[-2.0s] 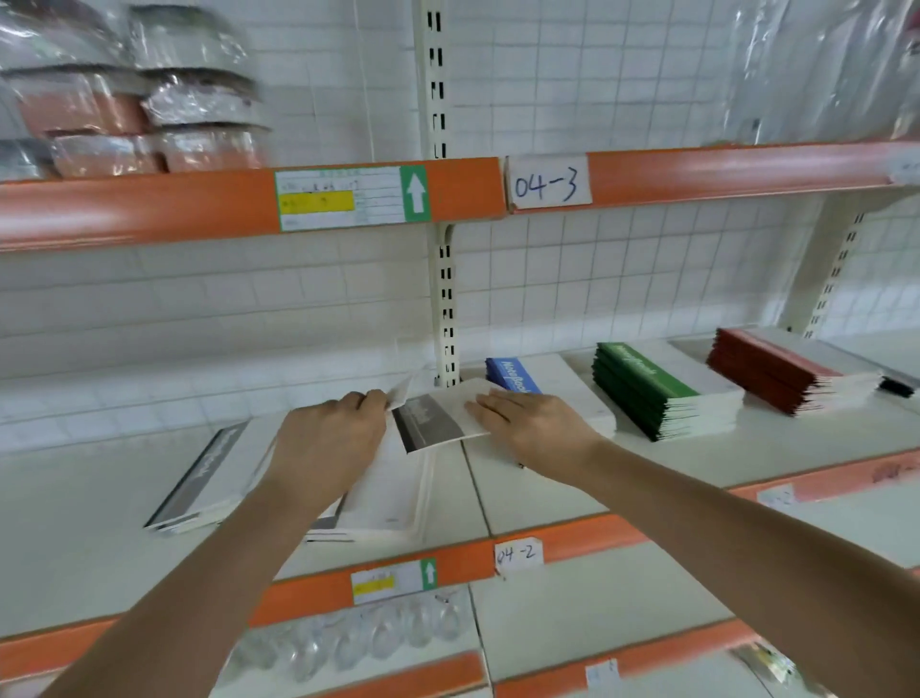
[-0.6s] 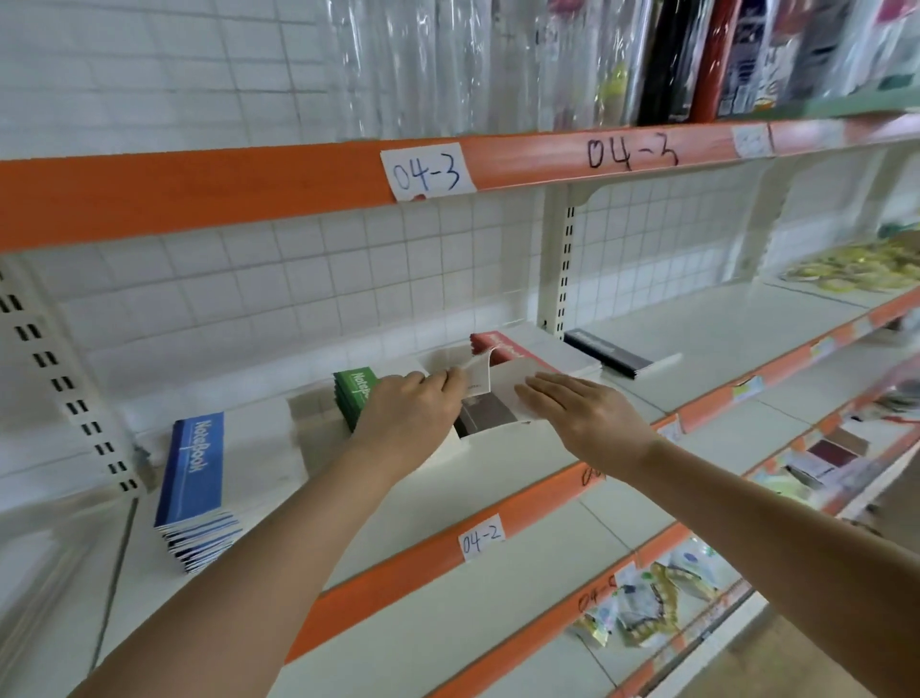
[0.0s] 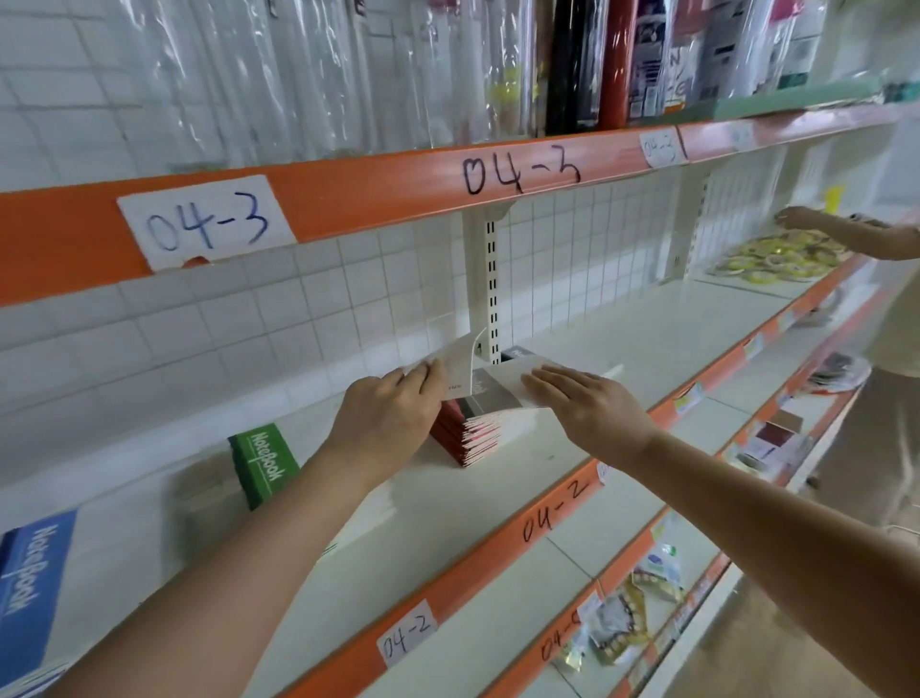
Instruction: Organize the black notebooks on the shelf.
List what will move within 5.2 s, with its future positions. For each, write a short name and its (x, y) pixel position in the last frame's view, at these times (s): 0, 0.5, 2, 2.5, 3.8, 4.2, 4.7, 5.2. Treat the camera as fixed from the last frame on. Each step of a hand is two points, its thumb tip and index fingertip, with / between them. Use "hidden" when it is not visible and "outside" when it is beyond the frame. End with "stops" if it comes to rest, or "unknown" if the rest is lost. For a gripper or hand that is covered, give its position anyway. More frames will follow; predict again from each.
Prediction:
black and white notebook: (506, 386) (573, 357) hidden hidden hidden hidden hidden hidden
black and white notebook: (448, 368) (528, 349) (568, 357) stops
left hand: (408, 387)/(419, 364) (505, 361)/(517, 336) (601, 379)/(575, 366) (588, 372)/(577, 369) (381, 529)/(364, 515) outside outside outside
right hand: (556, 390)/(532, 377) (620, 354)/(594, 352) (605, 376)/(579, 358) (604, 369)/(574, 355) (438, 473)/(404, 445) (253, 618)/(207, 588) outside outside

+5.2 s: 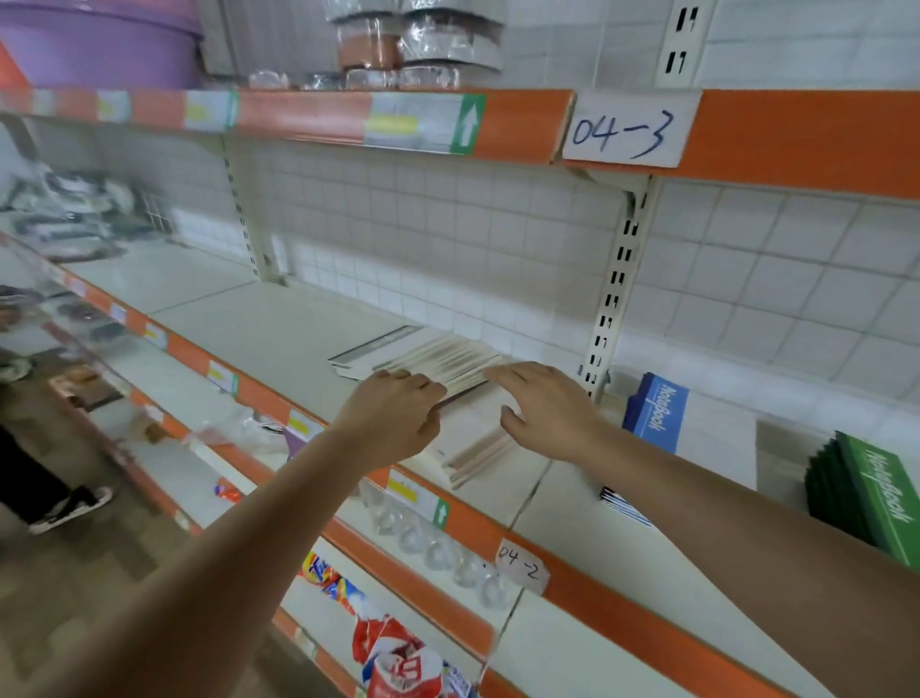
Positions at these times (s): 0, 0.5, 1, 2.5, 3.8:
black and white notebook: (382, 350) (382, 350) (382, 350) (428, 369) outside
black and white notebook: hidden hidden hidden (404, 314) (894, 566)
left hand: (430, 417)/(422, 417) (352, 371)/(367, 350) (358, 375)/(386, 336) (336, 343)/(351, 330) (698, 584)/(764, 560)
right hand: (502, 403)/(483, 362) (419, 376)/(413, 341) (384, 369)/(394, 336) (451, 380)/(433, 335) outside

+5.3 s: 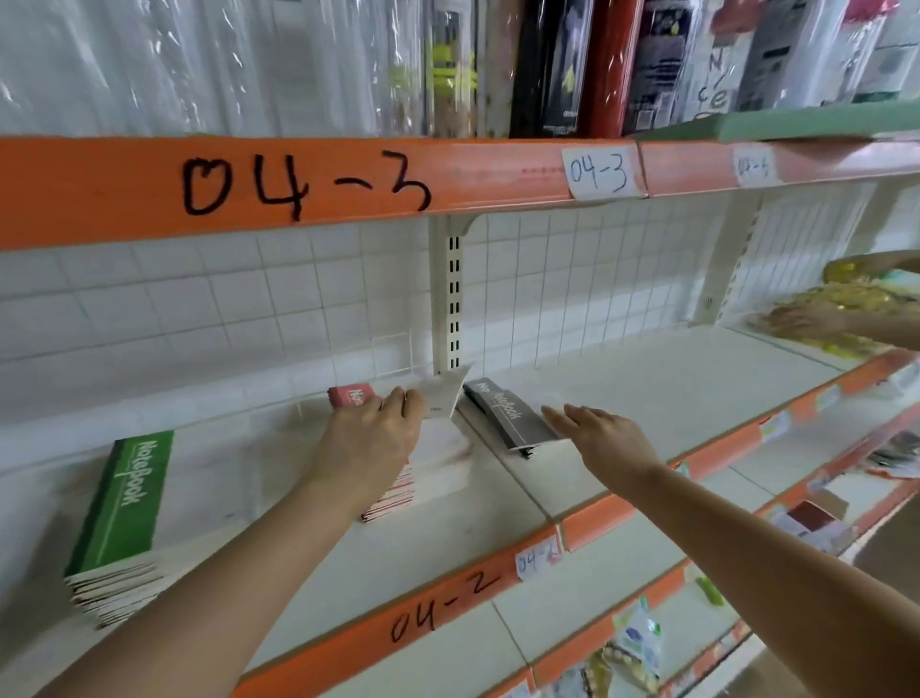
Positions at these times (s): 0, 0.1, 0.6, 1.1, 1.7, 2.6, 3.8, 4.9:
black and white notebook: (436, 394) (445, 389) (476, 381) (528, 400) stops
left hand: (377, 423)/(395, 410) (393, 421)/(413, 404) (455, 411)/(467, 392) (545, 436)/(549, 404) (569, 428)/(559, 402) (381, 469)/(366, 486) outside unknown
right hand: (588, 436)/(548, 402) (584, 418)/(546, 392) (579, 419)/(530, 401) (609, 385)/(580, 370) (593, 384)/(563, 369) (469, 418)/(448, 387) outside outside

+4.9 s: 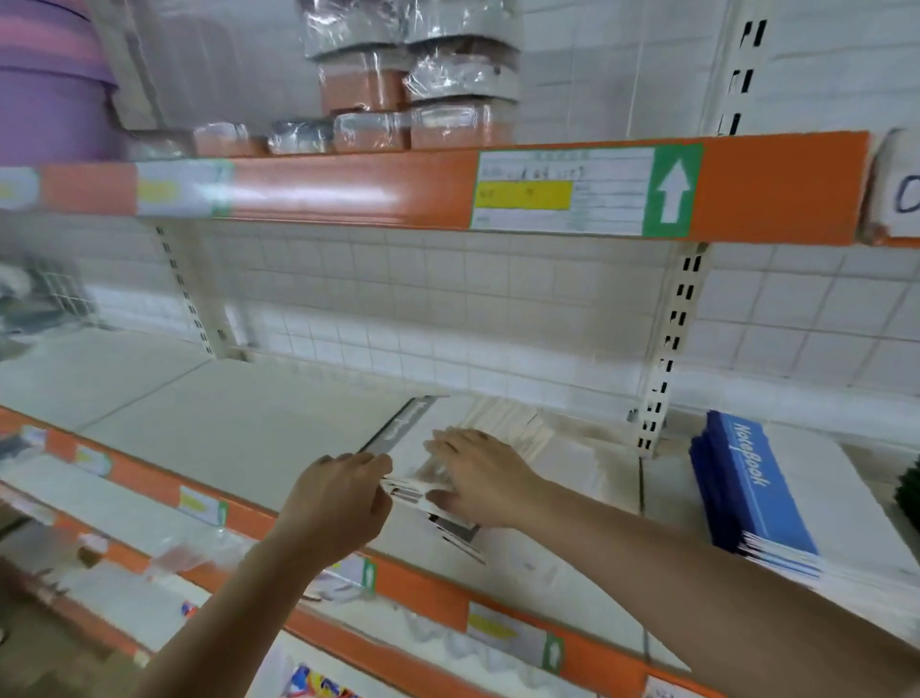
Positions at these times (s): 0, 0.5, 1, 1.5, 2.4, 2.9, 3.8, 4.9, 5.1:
black and white notebook: (420, 432) (411, 433) (406, 448) (441, 409) (611, 459) outside outside outside outside
black and white notebook: hidden hidden hidden (426, 450) (493, 405) (698, 425) outside outside outside
left hand: (368, 500)/(375, 494) (327, 472)/(336, 473) (338, 468)/(344, 465) (398, 505)/(420, 438) (453, 432)/(461, 442) (699, 467)/(690, 480) outside outside outside
right hand: (427, 486)/(424, 431) (405, 468)/(405, 460) (418, 482)/(442, 471) (495, 424)/(464, 406) (688, 523)/(651, 475) outside unknown

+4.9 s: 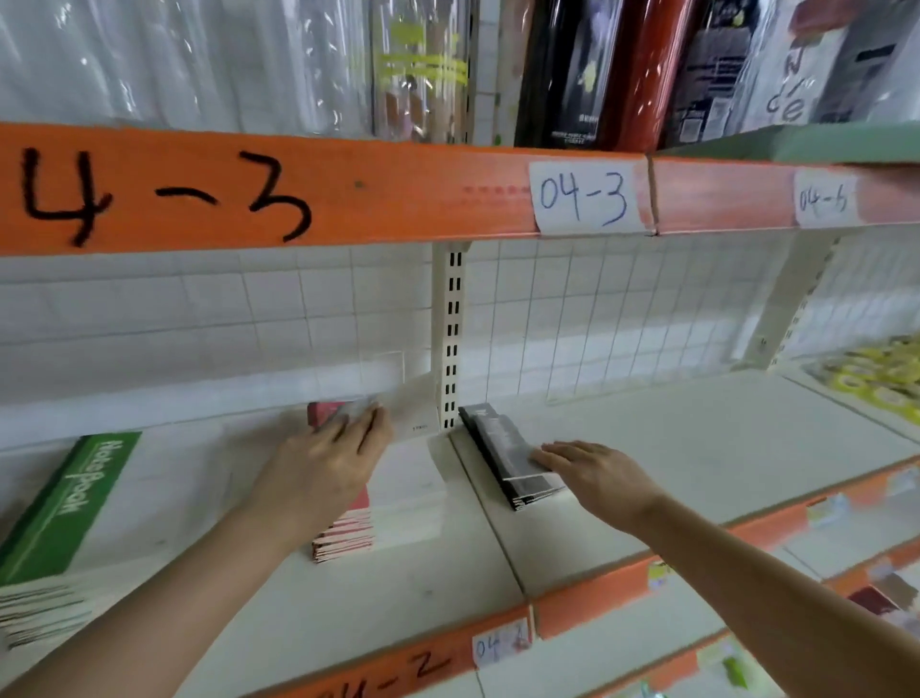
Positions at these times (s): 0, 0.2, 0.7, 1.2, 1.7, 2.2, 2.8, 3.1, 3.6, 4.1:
black and white notebook: (526, 446) (538, 441) (551, 414) hidden hidden hidden hidden hidden hidden hidden
black and white notebook: (394, 412) (411, 421) (537, 446) (529, 442) (526, 435) stops
left hand: (345, 435)/(379, 411) (390, 441)/(411, 420) (537, 465)/(548, 436) (563, 494)/(524, 478) (578, 472)/(553, 432) (501, 455)/(472, 473) (246, 587)/(202, 628) outside outside outside
right hand: (567, 479)/(536, 457) (551, 473)/(527, 454) (604, 433)/(572, 415) (612, 430)/(581, 411) (597, 432)/(565, 412) (548, 444)/(523, 412) (424, 490)/(411, 444) (316, 538)/(309, 484) outside outside

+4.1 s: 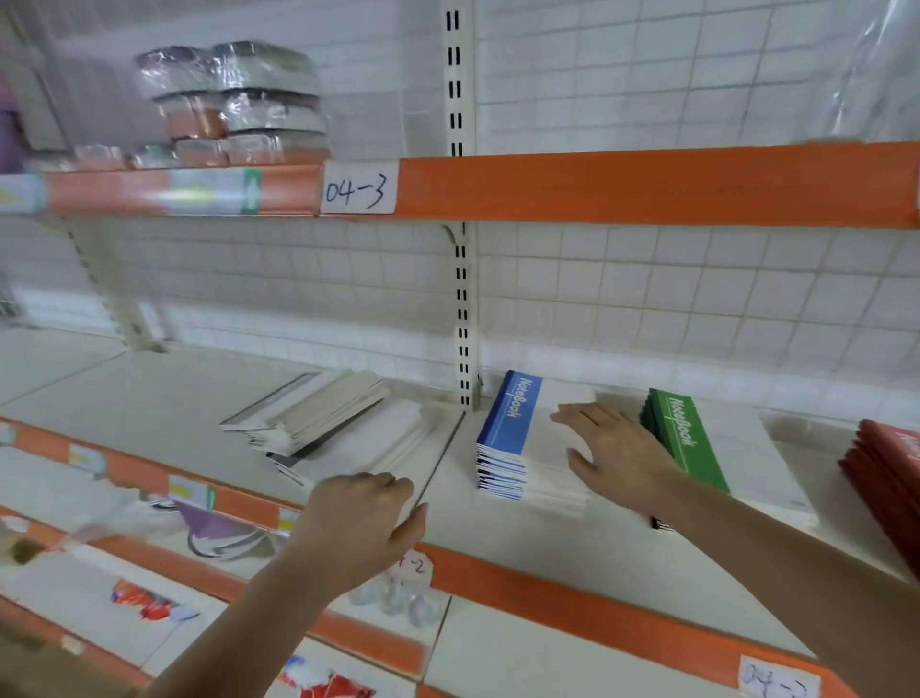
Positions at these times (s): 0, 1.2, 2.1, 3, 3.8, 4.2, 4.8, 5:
black and white notebook: (280, 399) (280, 399) (273, 368) (336, 386) (575, 457) (825, 541) outside outside
black and white notebook: hidden hidden (253, 404) (256, 367) (437, 408) (597, 429) (885, 423) outside
left hand: (417, 505)/(385, 521) (176, 416)/(174, 423) (213, 420)/(238, 400) (208, 403)/(225, 382) (376, 420)/(414, 408) (549, 445)/(587, 427) (846, 441)/(864, 425) (905, 457)/outside
right hand: (569, 449)/(551, 411) (246, 422)/(265, 385) (281, 372)/(276, 369) (363, 432)/(334, 383) (658, 526)/(601, 465) outside/(865, 557) outside outside

